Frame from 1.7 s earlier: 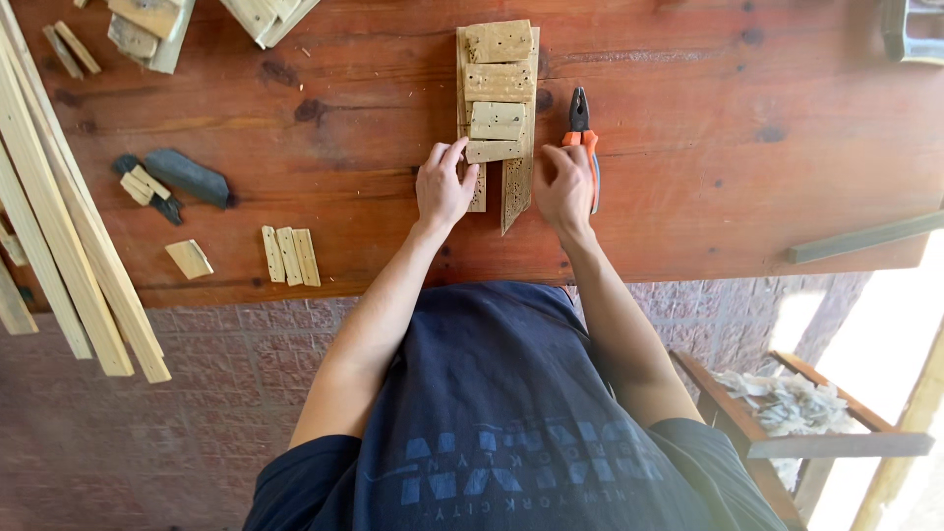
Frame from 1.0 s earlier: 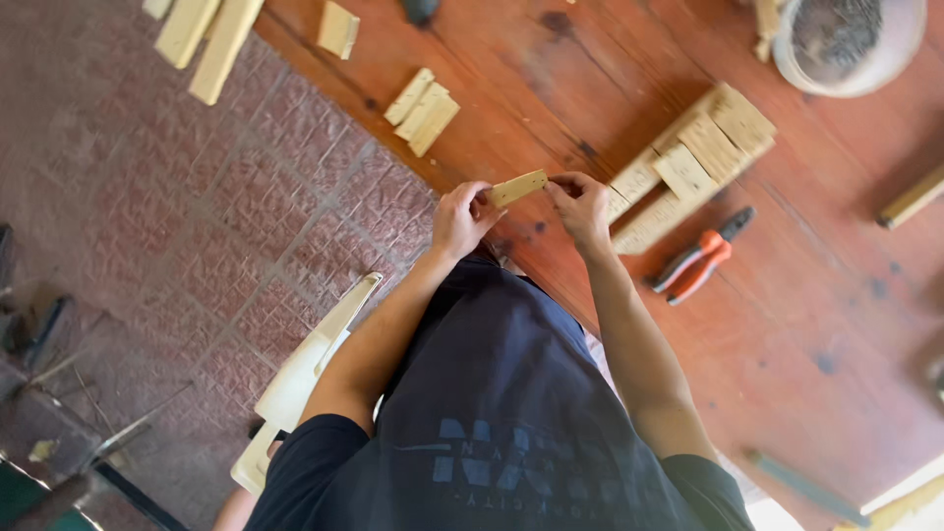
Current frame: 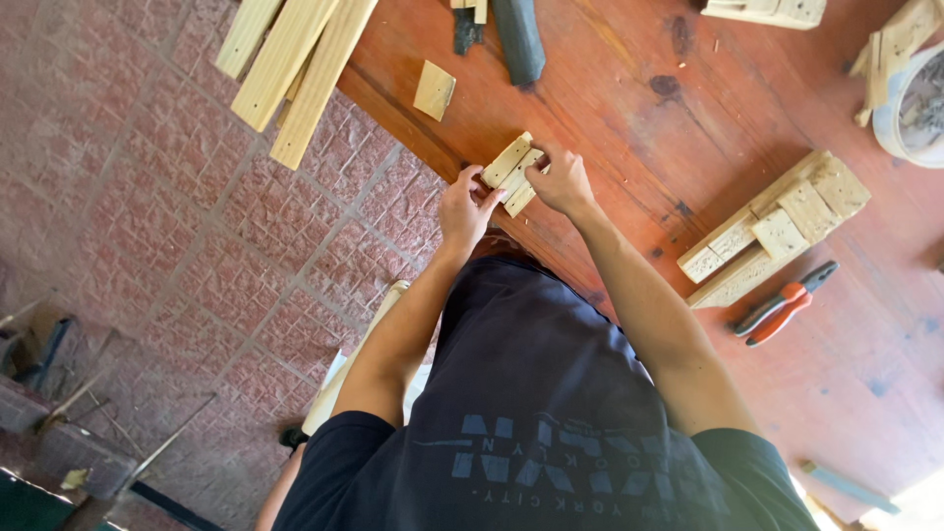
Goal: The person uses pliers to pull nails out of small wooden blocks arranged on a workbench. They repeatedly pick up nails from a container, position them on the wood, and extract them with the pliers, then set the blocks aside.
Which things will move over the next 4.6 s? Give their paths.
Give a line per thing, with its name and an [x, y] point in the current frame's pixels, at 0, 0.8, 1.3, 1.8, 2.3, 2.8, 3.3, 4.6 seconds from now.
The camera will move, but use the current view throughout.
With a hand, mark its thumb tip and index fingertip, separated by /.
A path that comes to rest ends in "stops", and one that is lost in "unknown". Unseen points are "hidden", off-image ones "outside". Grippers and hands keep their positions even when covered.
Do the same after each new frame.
orange-handled pliers: [791, 298] [791, 298] [788, 298] [772, 291] [749, 311] [769, 277] [761, 274] [800, 300]
left hand: [503, 191]/[481, 169] [653, 269]/[657, 262] [731, 333]/[737, 330] [766, 311]/[766, 308] [782, 259]/[789, 249] [839, 213]/[839, 193] [838, 214]/[841, 201] [889, 204]/[889, 202]
right hand: [531, 169]/[530, 144] [692, 294]/[699, 280] [765, 328]/[790, 329] [772, 313]/[781, 317] [753, 336]/[756, 337] [782, 295]/[788, 299] [780, 292]/[768, 304] [818, 306]/[802, 319]

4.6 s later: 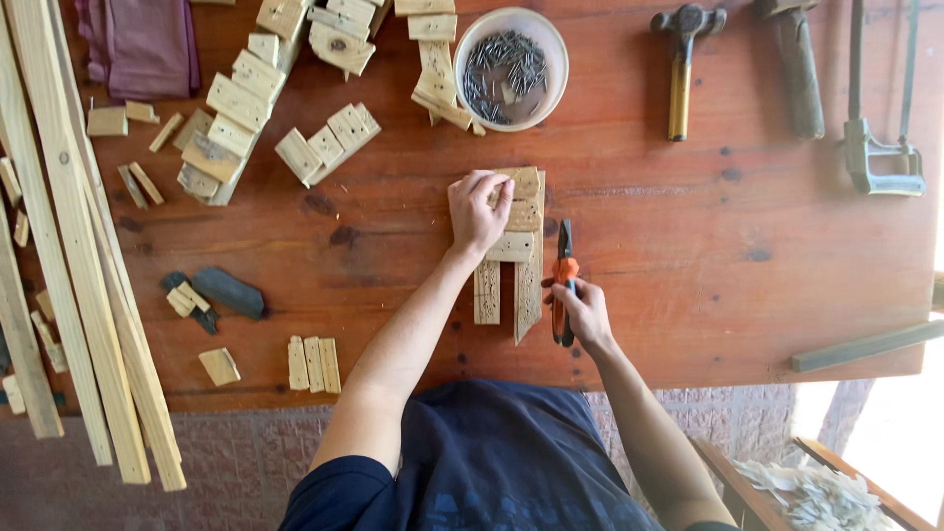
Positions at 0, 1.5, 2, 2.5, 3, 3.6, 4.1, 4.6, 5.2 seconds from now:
orange-handled pliers: [565, 271] [519, 265] [516, 262] [517, 259] [514, 260] [518, 258] [532, 270] [539, 257] [555, 253]
small metal nail: hidden hidden hidden hidden hidden hidden [505, 231] [507, 203] [508, 118]
left hand: [512, 182]/[511, 182] [495, 260]/[471, 235] [489, 262]/[474, 234] [489, 260]/[470, 233] [488, 262]/[469, 234] [491, 260]/[472, 236] [504, 253]/[497, 237] [501, 208]/[500, 206] [505, 123]/[509, 120]
right hand: [548, 284]/[552, 301] [513, 288]/[532, 289] [512, 283]/[534, 284] [512, 283]/[536, 277] [524, 284]/[535, 282] [517, 276]/[540, 289] [533, 291]/[539, 307] [529, 273]/[529, 292] [550, 272]/[544, 284]

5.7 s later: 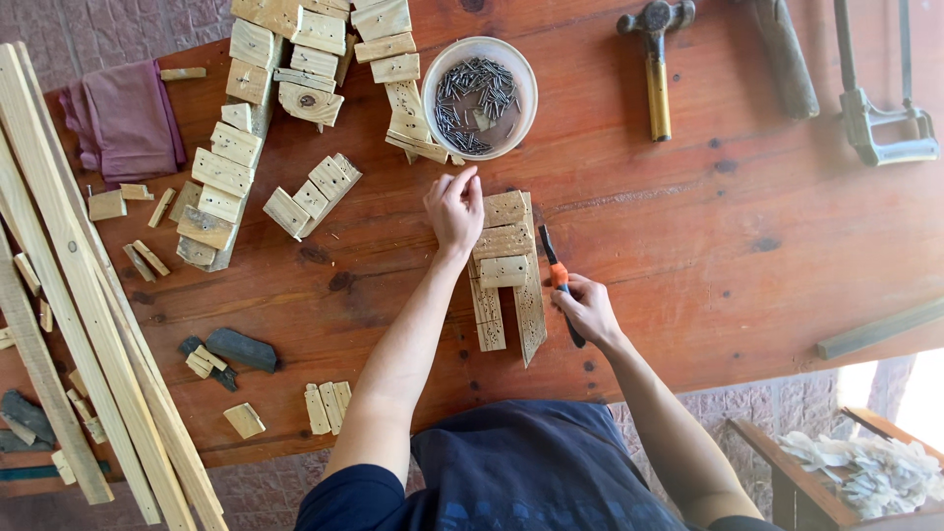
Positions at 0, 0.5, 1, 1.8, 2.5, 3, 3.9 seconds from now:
orange-handled pliers: [559, 276] [583, 262] stops
pale wooden block: [503, 271] [503, 271] [507, 278] [393, 384] [335, 409] stops
left hand: [474, 178]/[478, 170] [493, 290]/[478, 270] [495, 289]/[479, 275] [401, 397]/[394, 390] [339, 426]/[341, 423] [336, 428]/[336, 427] [518, 326]/[515, 319]
right hand: [551, 295]/[551, 308] [568, 279]/[584, 274] [536, 293]/[537, 276] [405, 371]/[402, 362] [341, 396]/[333, 387] [375, 383]/[370, 376] [576, 320]/[577, 312]

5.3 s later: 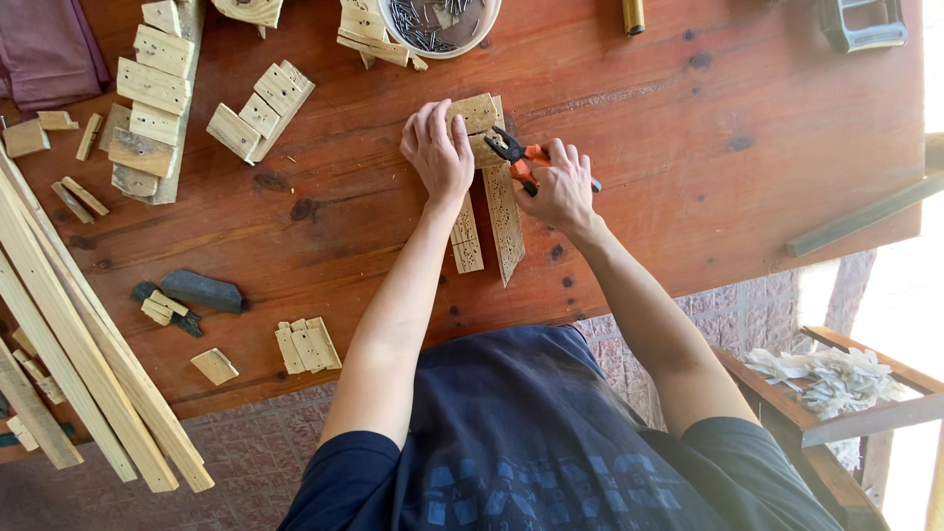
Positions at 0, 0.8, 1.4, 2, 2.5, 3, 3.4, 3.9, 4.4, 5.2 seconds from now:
orange-handled pliers: [528, 162] [516, 146] [518, 150] [517, 149] [518, 145] [531, 151] [511, 145] [520, 149] [508, 179] [476, 178]
left hand: [459, 119]/[450, 102] [453, 105]/[453, 92] [453, 111]/[457, 95] [452, 113]/[458, 97] [452, 114]/[457, 96] [460, 108]/[456, 95] [483, 118]/[482, 113] [427, 54]/[428, 54] [420, 119]/[416, 106] [452, 181]/[434, 158]
right hand: [521, 193]/[537, 190] [517, 172]/[529, 149] [522, 177]/[533, 152] [523, 175]/[537, 154] [525, 168]/[538, 147] [536, 164]/[537, 170] [510, 160]/[503, 164] [509, 168]/[507, 172] [508, 202]/[521, 193] [487, 208]/[487, 161]

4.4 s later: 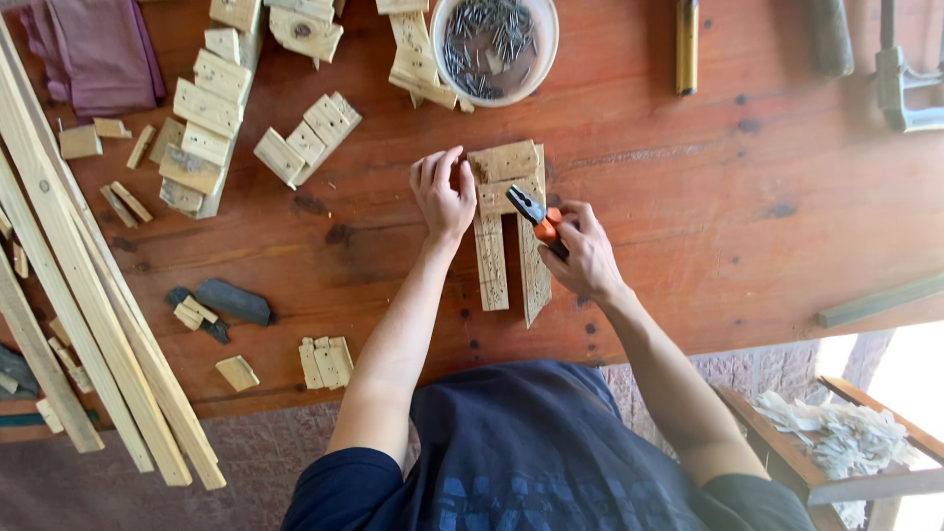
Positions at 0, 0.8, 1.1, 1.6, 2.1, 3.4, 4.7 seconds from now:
orange-handled pliers: [546, 226] [514, 218] [517, 215] [516, 217] [526, 204] [559, 216] [600, 225]
small metal nail: hidden hidden hidden hidden [484, 174] [495, 156] hidden
left hand: [466, 161]/[464, 149] [489, 218]/[473, 193] [488, 215]/[472, 190] [486, 218]/[470, 193] [486, 217]/[468, 193] [494, 163]/[494, 160] [491, 224]/[478, 207]
right hand: [544, 248]/[558, 241] [521, 250]/[526, 206] [519, 247]/[528, 199] [519, 251]/[525, 202] [535, 228]/[532, 197] [551, 256]/[559, 252] [584, 246]/[602, 239]

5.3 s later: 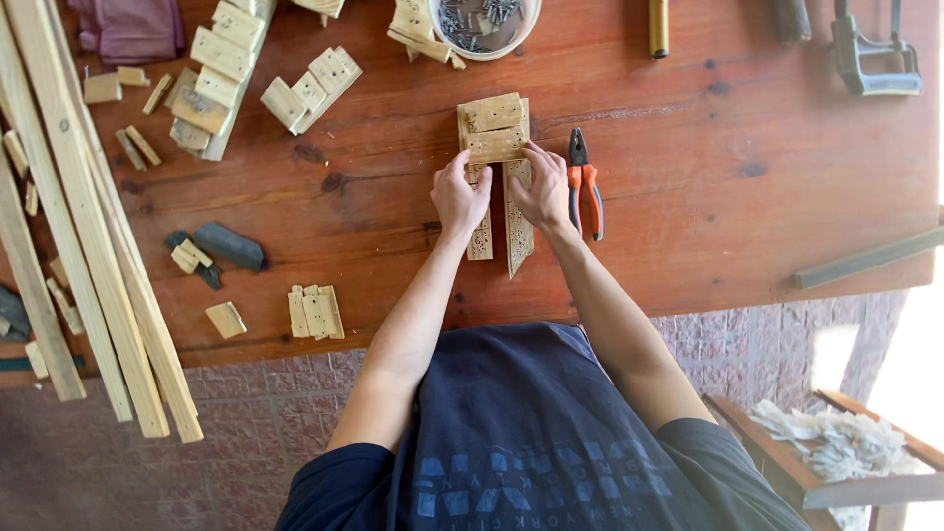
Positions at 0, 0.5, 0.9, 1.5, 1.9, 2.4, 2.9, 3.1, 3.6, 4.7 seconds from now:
orange-handled pliers: [583, 177] [583, 177] [583, 177] [583, 177] [583, 177] [583, 177] [580, 173] [579, 173] [555, 154] [542, 141]
tan wooden block with holes: [496, 146] [445, 222] [376, 307] [348, 310] [333, 309] stops
left hand: [489, 169]/[469, 152] [446, 243]/[427, 233] [374, 332]/[372, 330] [349, 341]/[348, 337] [334, 342]/[343, 344] [418, 273]/[417, 275] [540, 220]/[537, 198] [543, 211]/[534, 183] [490, 109]/[477, 84] [494, 93]/[484, 84]
right hand: [507, 176]/[518, 148] [461, 212]/[464, 196] [387, 287]/[376, 279] [354, 290]/[349, 281] [343, 295]/[337, 286] [451, 248]/[448, 241] [561, 210]/[583, 193] [562, 200]/[584, 193] [544, 176]/[555, 172] [543, 157]/[545, 158]

